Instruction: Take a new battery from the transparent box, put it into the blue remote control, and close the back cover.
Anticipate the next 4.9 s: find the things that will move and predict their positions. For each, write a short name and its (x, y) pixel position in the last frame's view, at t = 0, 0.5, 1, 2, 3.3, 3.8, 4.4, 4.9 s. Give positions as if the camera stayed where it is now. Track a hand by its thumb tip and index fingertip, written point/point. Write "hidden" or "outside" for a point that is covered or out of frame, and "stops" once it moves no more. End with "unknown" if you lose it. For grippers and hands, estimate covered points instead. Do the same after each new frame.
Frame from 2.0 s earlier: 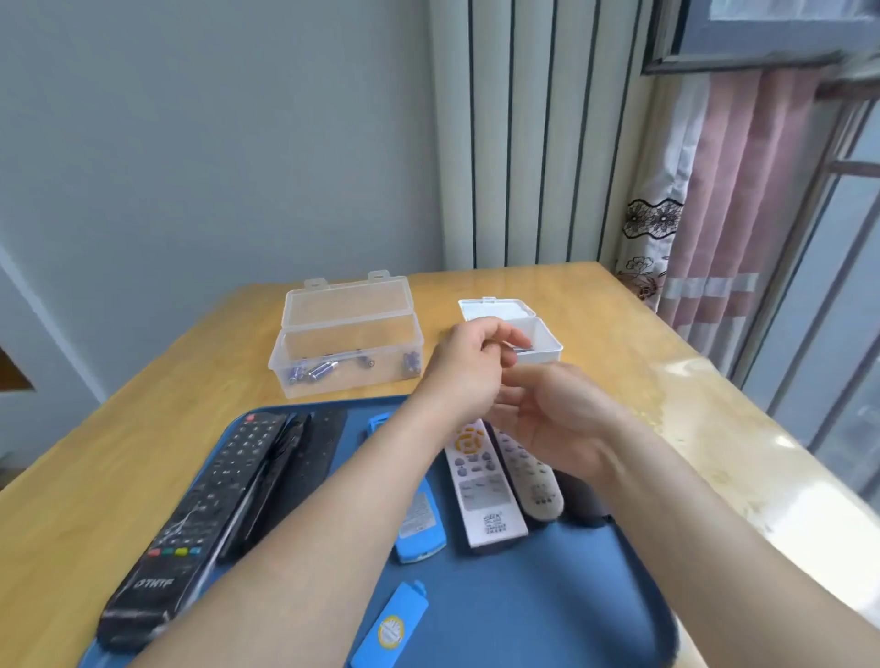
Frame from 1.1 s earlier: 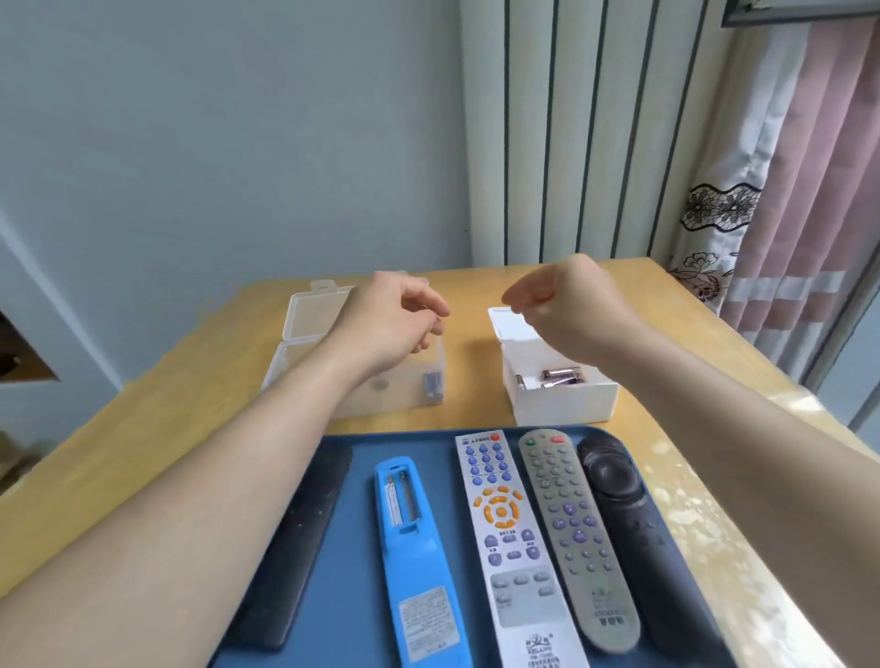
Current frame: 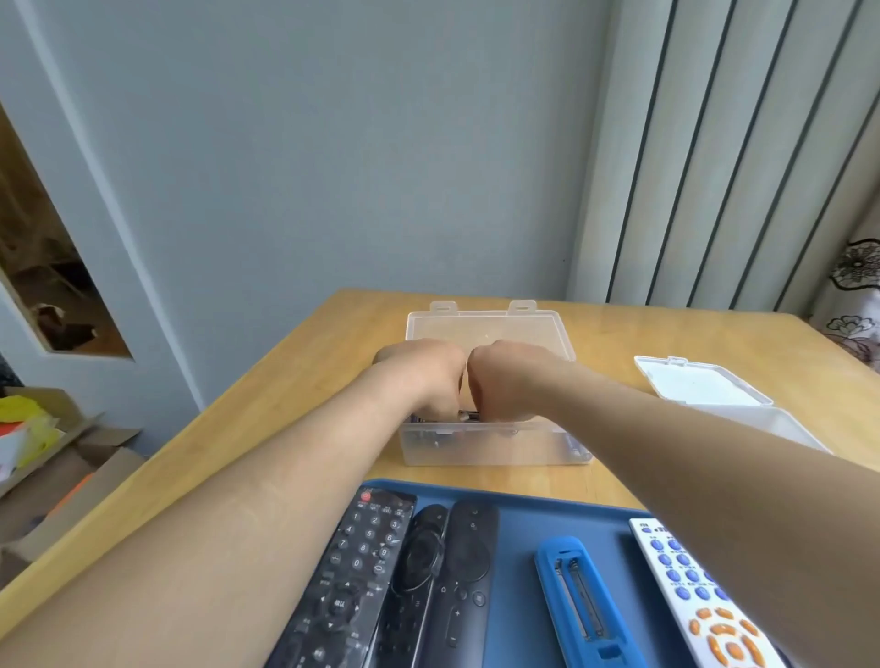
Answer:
blue remote control: (588, 620) (588, 620) (588, 620) (711, 569) (672, 624) (652, 642) (642, 651) (651, 658)
purple battery: hidden (530, 403) (573, 565) (738, 605) (799, 638) (747, 621) (694, 622) (699, 640)
purple battery: hidden (513, 412) (553, 576) (605, 655) hidden hidden hidden (580, 615)
left hand: (460, 411)/(452, 406) (523, 409)/(534, 406) (568, 559)/(585, 518) (718, 631)/(768, 615) outside/(858, 626) (796, 660)/(781, 602) (687, 587)/(683, 525) (686, 578)/(692, 537)
right hand: (484, 404)/(488, 400) (529, 398)/(522, 391) (573, 655)/(613, 579) (724, 596)/(700, 561) (825, 569)/(675, 584) (803, 613)/(676, 632) (707, 643)/outside outside

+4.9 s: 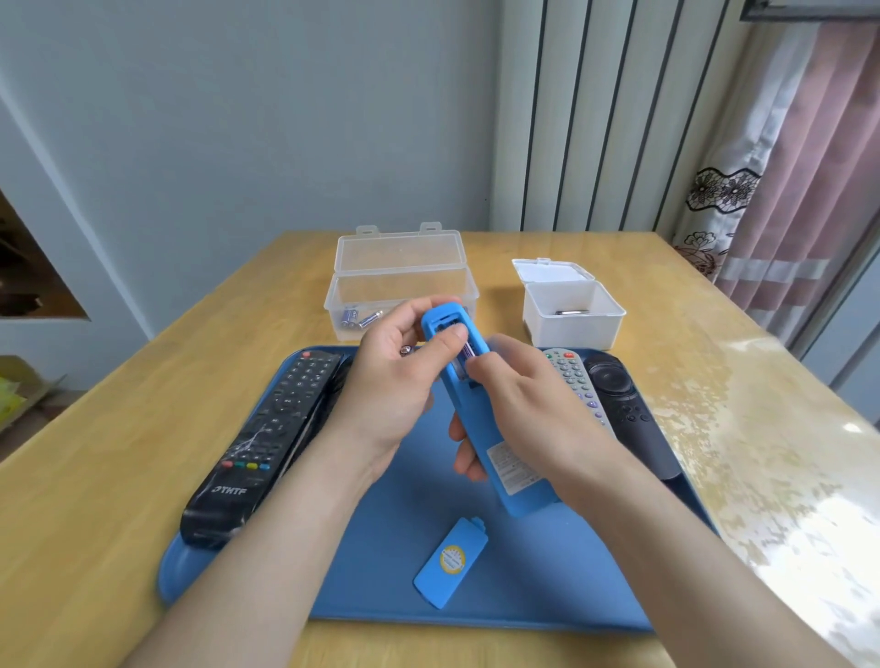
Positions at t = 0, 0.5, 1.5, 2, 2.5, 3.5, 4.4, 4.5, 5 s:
blue remote control: (481, 410) (495, 392) (481, 398) (490, 394) (498, 401) (511, 400) (503, 345) stops
blue battery cover: (451, 562) (451, 562) (451, 562) (451, 562) (451, 562) (452, 359) (498, 374) (496, 380) (498, 387)
purple battery: (465, 350) (499, 331) (479, 334) (491, 325) (472, 335) (474, 386) hidden hidden hidden
purple battery: (410, 350) (436, 343) (467, 338) (480, 329) (463, 342) (470, 396) hidden hidden hidden
left hand: (462, 324)/(467, 306) (437, 312)/(443, 296) (462, 324)/(463, 295) (467, 321)/(476, 294) (449, 309)/(456, 293) (489, 379)/(483, 364) (495, 338)/(485, 325) (503, 347)/(492, 329) (507, 344)/(500, 329)
right hand: (471, 360)/(456, 379) (457, 349)/(451, 347) (472, 368)/(460, 353) (476, 357)/(459, 344) (475, 355)/(455, 360) (497, 402)/(488, 360) (498, 277)/(485, 287) (500, 276)/(487, 293) (502, 269)/(488, 293)

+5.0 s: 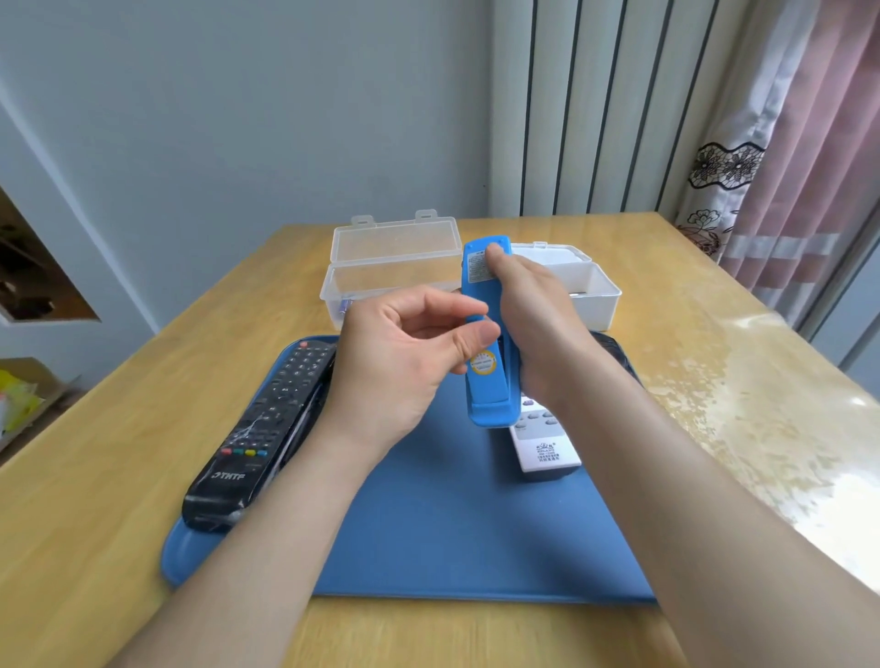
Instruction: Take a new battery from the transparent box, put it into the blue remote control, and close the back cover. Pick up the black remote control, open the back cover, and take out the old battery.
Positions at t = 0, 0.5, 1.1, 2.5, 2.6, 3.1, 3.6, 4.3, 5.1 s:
blue remote control: (491, 328) (490, 332) (446, 319) (480, 372) (474, 368) (467, 396) (467, 396) hidden hidden
blue battery cover: (484, 366) (484, 373) (430, 339) hidden hidden hidden hidden hidden hidden
slim black remote control: (357, 394) (357, 394) (357, 394) (357, 394) (357, 394) (382, 389) (407, 384) (407, 318) (481, 307)
black battery cover: hidden hidden hidden hidden hidden hidden hidden (412, 372) (487, 342)
left hand: (494, 324)/(485, 309) (502, 340)/(498, 304) (455, 339)/(448, 331) (499, 379)/(484, 336) (508, 383)/(495, 340) (401, 350)/(396, 345) (428, 393)/(395, 368) (404, 289)/(416, 299) (481, 331)/(475, 309)
right hand: (490, 251)/(476, 275) (495, 251)/(470, 272) (507, 270)/(514, 246) (492, 394)/(476, 334) (495, 391)/(474, 339) (473, 357)/(453, 324) (444, 383)/(431, 396) (394, 331)/(376, 312) (497, 259)/(452, 304)

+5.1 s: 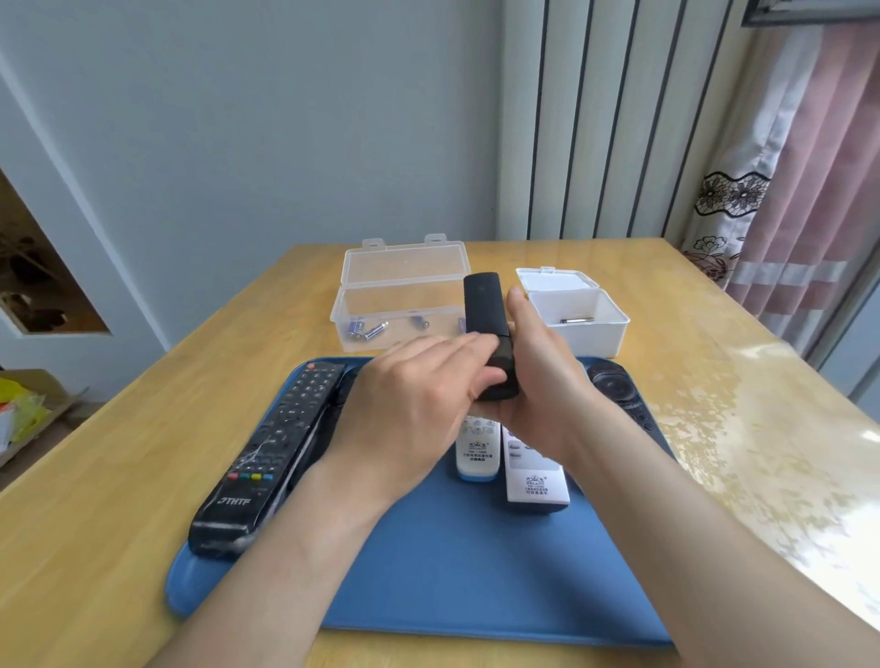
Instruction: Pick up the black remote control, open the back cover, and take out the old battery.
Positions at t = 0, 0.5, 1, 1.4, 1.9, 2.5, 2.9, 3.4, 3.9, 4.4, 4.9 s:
slim black remote control: (490, 335) (494, 325) (468, 316) (467, 324) (462, 331) (462, 310) (460, 310) (470, 309) (478, 310) (473, 316) (472, 332)
black battery cover: (496, 372) (479, 566) stops
purple battery: hidden (491, 361) (466, 359) (469, 371) (426, 332) hidden hidden hidden hidden hidden (380, 326)
purple battery: hidden (508, 361) (482, 363) (485, 375) (476, 370) (474, 358) (470, 359) (475, 341) (479, 341) (477, 346) (438, 310)
left hand: (490, 360)/(484, 337) (498, 490)/(486, 501) (479, 381)/(459, 342) (477, 382)/(462, 351) (429, 325)/(435, 254) (463, 372)/(475, 339) (466, 377)/(467, 365) (452, 355)/(468, 364) (455, 362)/(475, 353) (453, 347)/(471, 353) (421, 320)/(437, 315)
right hand: (505, 287)/(461, 331) (507, 293)/(469, 326) (486, 285)/(439, 327) (484, 286)/(445, 336) (462, 304)/(438, 317) (462, 299)/(443, 313) (462, 309)/(440, 317) (483, 296)/(449, 316) (490, 299)/(474, 307) (484, 301)/(450, 309) (477, 317)/(448, 323)

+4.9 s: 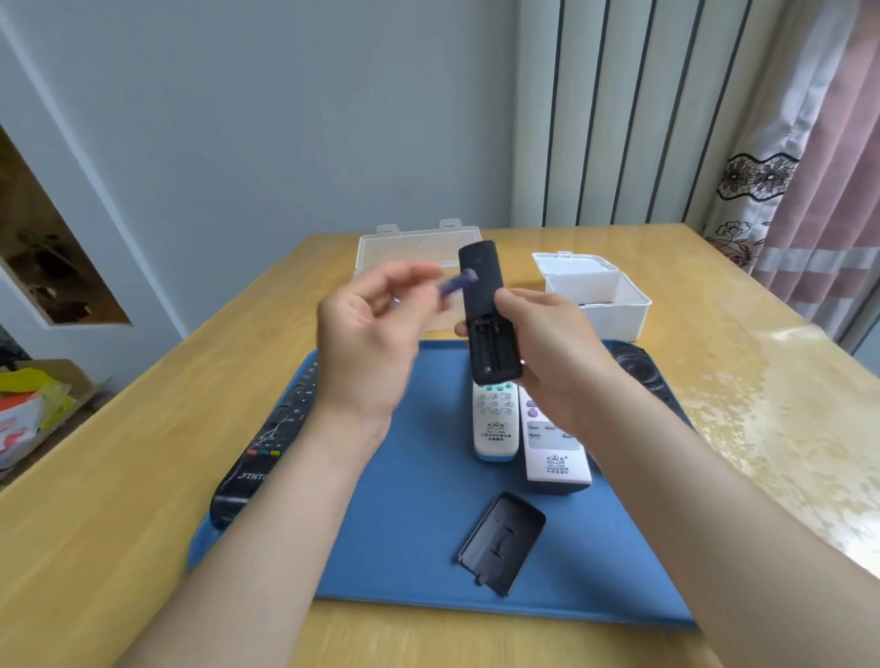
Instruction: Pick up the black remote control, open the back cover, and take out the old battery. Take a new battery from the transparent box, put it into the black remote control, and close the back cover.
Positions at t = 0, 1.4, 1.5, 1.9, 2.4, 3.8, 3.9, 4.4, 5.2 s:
slim black remote control: (488, 313) (436, 430) (436, 430) (436, 430) (436, 430) (436, 430) (436, 430) (435, 364) (494, 302)
purple battery: hidden hidden hidden hidden hidden (441, 322) (418, 323) (402, 309) (441, 309)
left hand: (438, 295)/(454, 289) (554, 264)/(590, 228) (527, 247)/(562, 225) (388, 266)/(405, 266) (368, 295)/(387, 302) (449, 316)/(452, 297) (419, 319)/(428, 303) (390, 307)/(397, 298) (425, 312)/(441, 298)
right hand: (494, 294)/(464, 301) (626, 261)/(596, 248) (625, 247)/(587, 237) (463, 249)/(441, 258) (478, 281)/(467, 294) (440, 302)/(457, 310) (431, 342)/(445, 347) (419, 372)/(437, 375) (448, 304)/(456, 303)

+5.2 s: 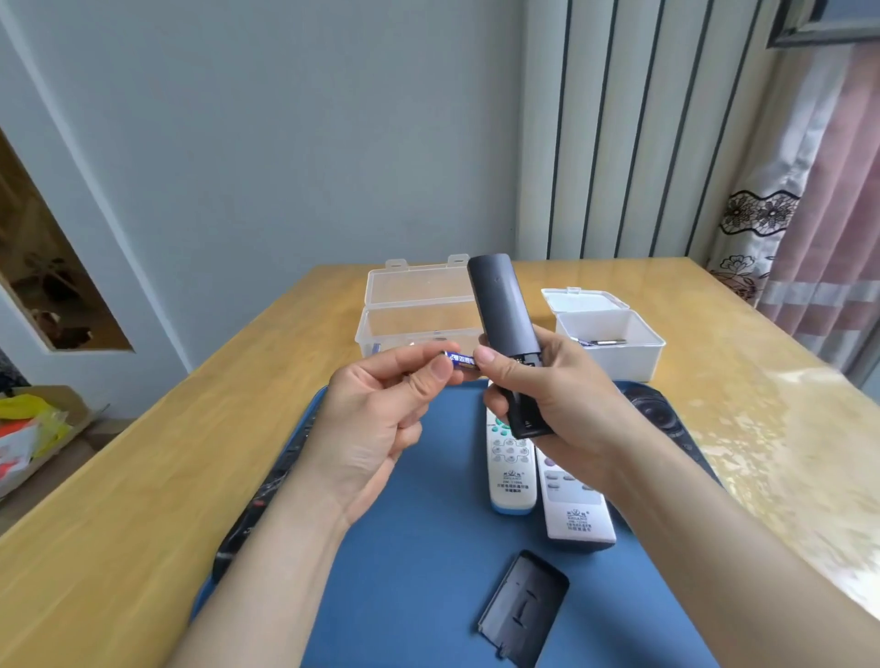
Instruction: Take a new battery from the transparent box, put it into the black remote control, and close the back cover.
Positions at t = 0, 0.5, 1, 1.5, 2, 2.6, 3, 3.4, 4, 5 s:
slim black remote control: (510, 344) (520, 348) (507, 345) (489, 342) (496, 352) (480, 358) (487, 352) (498, 348) (536, 352) (513, 345)
black battery cover: (524, 607) (524, 607) (524, 607) (524, 607) (524, 607) (524, 607) (524, 607) (524, 607) (528, 611) (521, 392)
purple battery: (462, 359) (522, 391) (515, 388) (498, 389) (507, 396) (496, 407) (498, 402) (508, 396) (539, 397) hidden
purple battery: hidden hidden hidden (433, 399) (410, 362) (479, 396) (483, 399) (496, 397) (524, 395) hidden
left hand: (446, 364)/(462, 348) (520, 411)/(526, 386) (520, 413)/(520, 374) (443, 356)/(453, 337) (413, 345)/(421, 331) (486, 374)/(480, 359) (495, 381)/(485, 358) (488, 378)/(490, 363) (566, 608)/(525, 538) (536, 422)/(524, 393)
right hand: (468, 353)/(475, 350) (550, 302)/(494, 336) (534, 301)/(484, 344) (463, 361)/(460, 341) (483, 394)/(445, 350) (482, 364)/(452, 356) (483, 338)/(444, 346) (492, 335)/(457, 343) (514, 381)/(504, 342) (529, 329)/(487, 343)

